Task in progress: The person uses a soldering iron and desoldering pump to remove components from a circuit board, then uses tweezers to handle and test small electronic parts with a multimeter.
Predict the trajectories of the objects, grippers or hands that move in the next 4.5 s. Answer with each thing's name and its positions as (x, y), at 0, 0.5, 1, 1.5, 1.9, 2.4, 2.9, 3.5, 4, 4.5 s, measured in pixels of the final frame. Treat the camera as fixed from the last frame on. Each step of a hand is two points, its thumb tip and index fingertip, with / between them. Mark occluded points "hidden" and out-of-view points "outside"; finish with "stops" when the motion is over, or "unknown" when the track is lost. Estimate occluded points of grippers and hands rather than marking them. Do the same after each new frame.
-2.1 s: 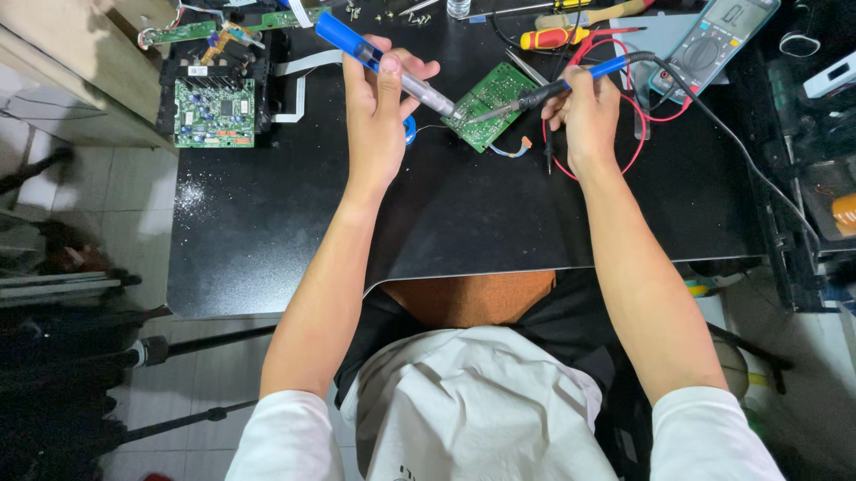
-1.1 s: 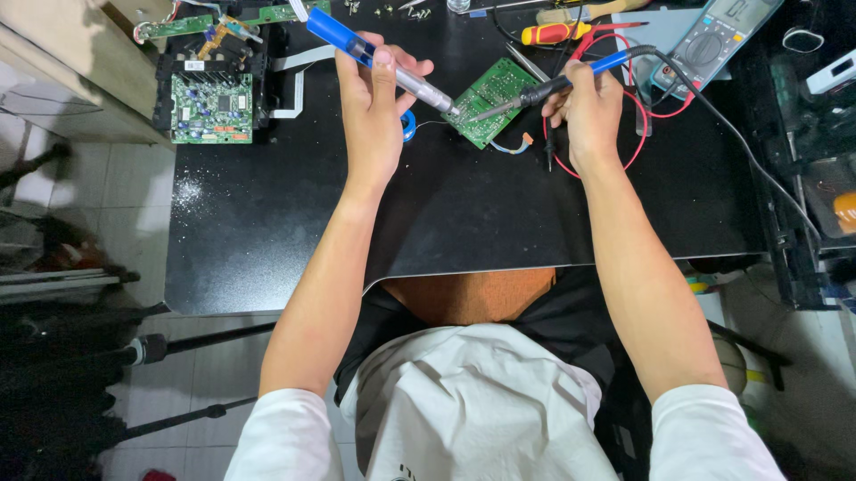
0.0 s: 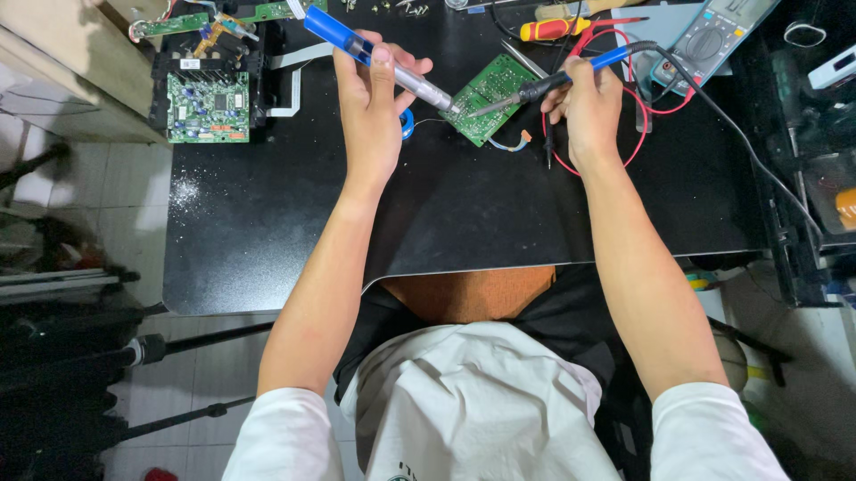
blue and silver desoldering pump: (380, 61) (382, 63) (382, 64) (391, 67) (397, 68) (434, 77) (307, 55) (261, 65) (305, 54) (378, 59)
left hand: (378, 51)/(378, 38) (381, 54)/(381, 41) (383, 53)/(382, 39) (392, 56)/(389, 43) (402, 58)/(398, 46) (460, 80)/(446, 65) (279, 32)/(288, 7) (248, 49)/(265, 53) (298, 37)/(296, 15) (374, 50)/(376, 34)
right hand: (577, 62)/(563, 71) (575, 62)/(563, 71) (575, 61)/(562, 71) (573, 61)/(561, 71) (572, 62)/(560, 70) (568, 60)/(560, 68) (589, 56)/(574, 71) (594, 55)/(584, 68) (590, 61)/(581, 72) (587, 61)/(580, 70)

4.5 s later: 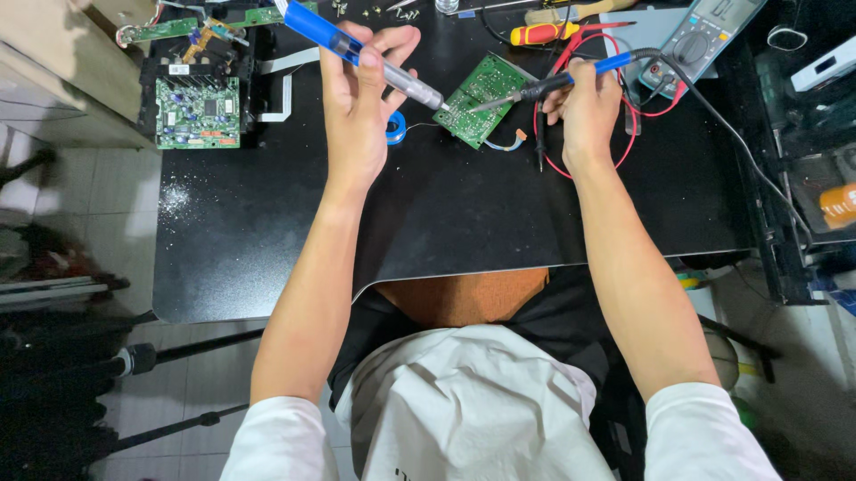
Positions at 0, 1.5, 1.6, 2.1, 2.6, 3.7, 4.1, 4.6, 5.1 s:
blue and silver desoldering pump: (370, 61) (403, 72) (419, 71) (387, 49) (277, 60) (317, 58) (363, 109) (375, 99) (398, 106)
blue-handled soldering iron: (559, 80) (554, 82) (555, 81) (600, 69) (588, 76) (565, 85) (564, 86) (562, 86) (557, 87)
blue solder wire spool: (395, 128) (395, 128) (395, 128) (395, 128) (395, 128) (395, 128) (386, 130) (397, 101) (418, 102)
left hand: (367, 53)/(368, 36) (409, 65)/(405, 47) (432, 68)/(423, 47) (390, 45)/(385, 19) (189, 41)/(264, 34) (303, 33)/(310, 11) (398, 148)/(374, 106) (403, 123)/(394, 84) (422, 124)/(414, 90)
right hand: (577, 62)/(571, 71) (575, 61)/(565, 72) (574, 62)/(565, 72) (630, 57)/(614, 59) (619, 55)/(605, 67) (590, 63)/(581, 70) (589, 63)/(580, 71) (587, 64)/(577, 71) (580, 67)/(571, 73)

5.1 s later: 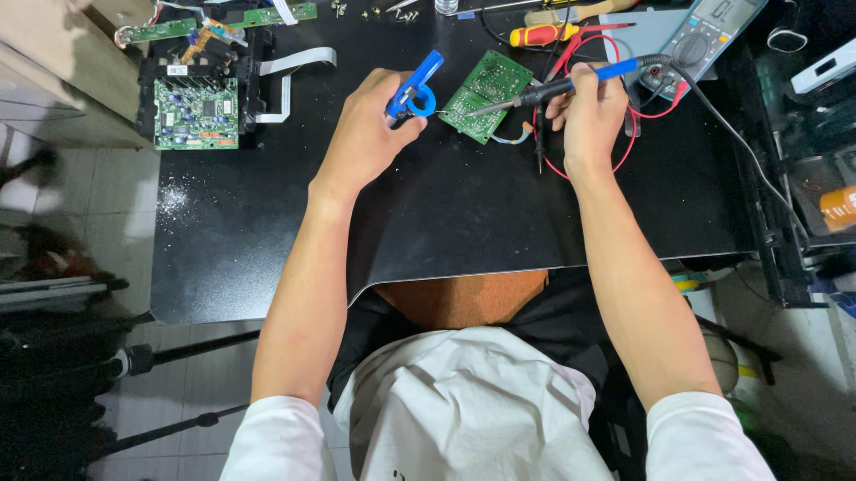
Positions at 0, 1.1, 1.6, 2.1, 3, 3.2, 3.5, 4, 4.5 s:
blue and silver desoldering pump: (400, 104) (404, 106) (404, 105) (378, 91) (357, 40) (369, 42) (385, 53) (397, 59) (401, 58)
blue solder wire spool: (420, 100) (420, 104) (419, 103) (394, 95) (366, 104) stops
left hand: (424, 123)/(416, 88) (424, 122)/(416, 85) (422, 121)/(414, 84) (401, 112)/(389, 79) (348, 19)/outside (350, 22)/outside (388, 38)/(389, 23) (401, 47)/(398, 21) (406, 46)/(403, 22)

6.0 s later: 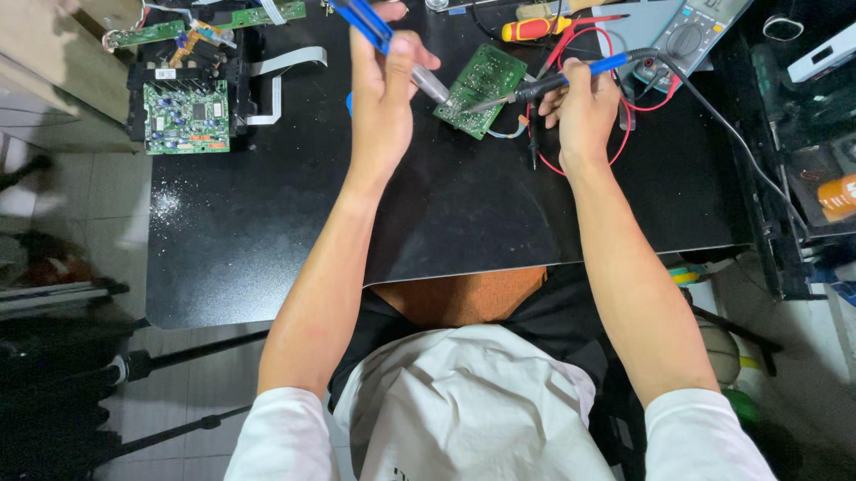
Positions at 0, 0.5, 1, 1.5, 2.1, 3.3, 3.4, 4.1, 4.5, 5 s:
blue and silver desoldering pump: (399, 56) (252, 62) (206, 63) (285, 51) (355, 57) (395, 67) (398, 67) (421, 74) (331, 68) (312, 121)
blue-handled soldering iron: (552, 81) (563, 79) (563, 81) (565, 84) (552, 86) (549, 87) (550, 87) (549, 87) (574, 66) (563, 59)
left hand: (398, 48)/(395, 20) (139, 40)/(256, 59) (202, 37)/(231, 51) (286, 36)/(286, 6) (349, 50)/(346, 25) (398, 55)/(396, 36) (399, 55)/(398, 36) (433, 62)/(427, 44) (303, 26)/(330, 11) (330, 87)/(314, 95)
right hand: (574, 61)/(563, 75) (587, 58)/(577, 75) (587, 59)/(576, 75) (589, 61)/(581, 75) (573, 65)/(565, 72) (570, 65)/(559, 78) (570, 65)/(560, 78) (574, 65)/(564, 76) (604, 52)/(589, 66) (559, 60)/(560, 39)

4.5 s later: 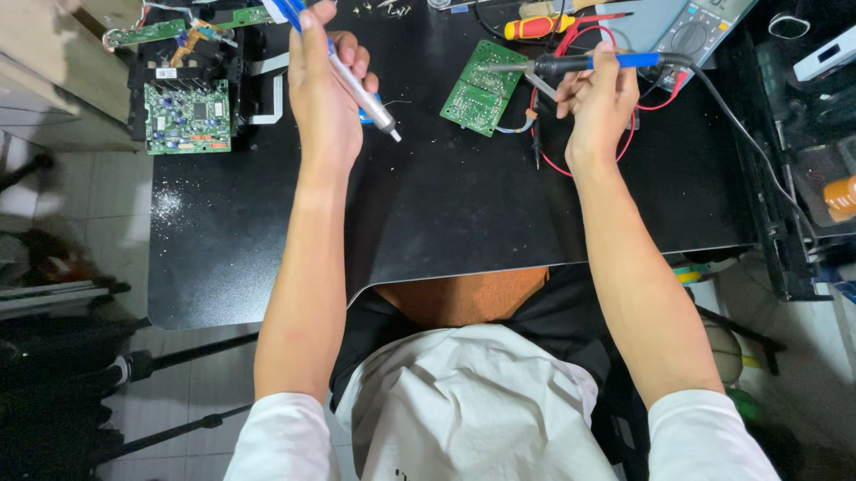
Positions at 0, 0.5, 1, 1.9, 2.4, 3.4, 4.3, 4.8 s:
blue and silver desoldering pump: (334, 64) (314, 118) (319, 100) (310, 25) stops
blue-handled soldering iron: (578, 63) (567, 55) (559, 49) outside outside outside hidden hidden
green and tan circuit board: (484, 88) (484, 88) (484, 88) outside outside outside outside outside
left hand: (306, 23)/(333, 8) (333, 84)/(317, 93) (340, 95)/(297, 73) (737, 31)/outside outside outside outside outside
right hand: (609, 48)/(593, 62) (563, 56)/(564, 35) (562, 58)/(559, 32) outside outside outside outside outside

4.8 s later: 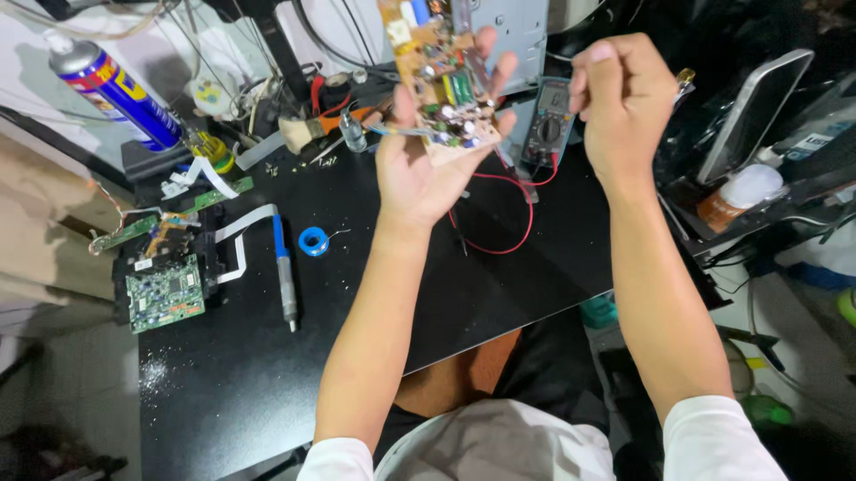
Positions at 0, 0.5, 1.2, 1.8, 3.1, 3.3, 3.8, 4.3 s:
green and tan circuit board: (439, 69) (290, 72) (272, 67) (274, 78) (287, 77) (286, 74) (281, 74) (275, 77)
metal tweezers: (425, 186) (425, 186) (424, 88) (379, 139) (369, 146) (367, 143) (370, 144) (396, 129)
left hand: (397, 95)/(464, 44) (238, 90)/(298, 33) (213, 84)/(293, 40) (213, 80)/(288, 47) (224, 84)/(302, 54) (225, 86)/(300, 53) (223, 85)/(293, 54) (213, 90)/(289, 49)
right hand: (608, 41)/(593, 65) (397, 170)/(391, 157) (401, 99)/(401, 89) (366, 132)/(358, 117) (360, 124)/(359, 122) (358, 121)/(359, 123) (359, 120)/(360, 127) (387, 108)/(389, 113)

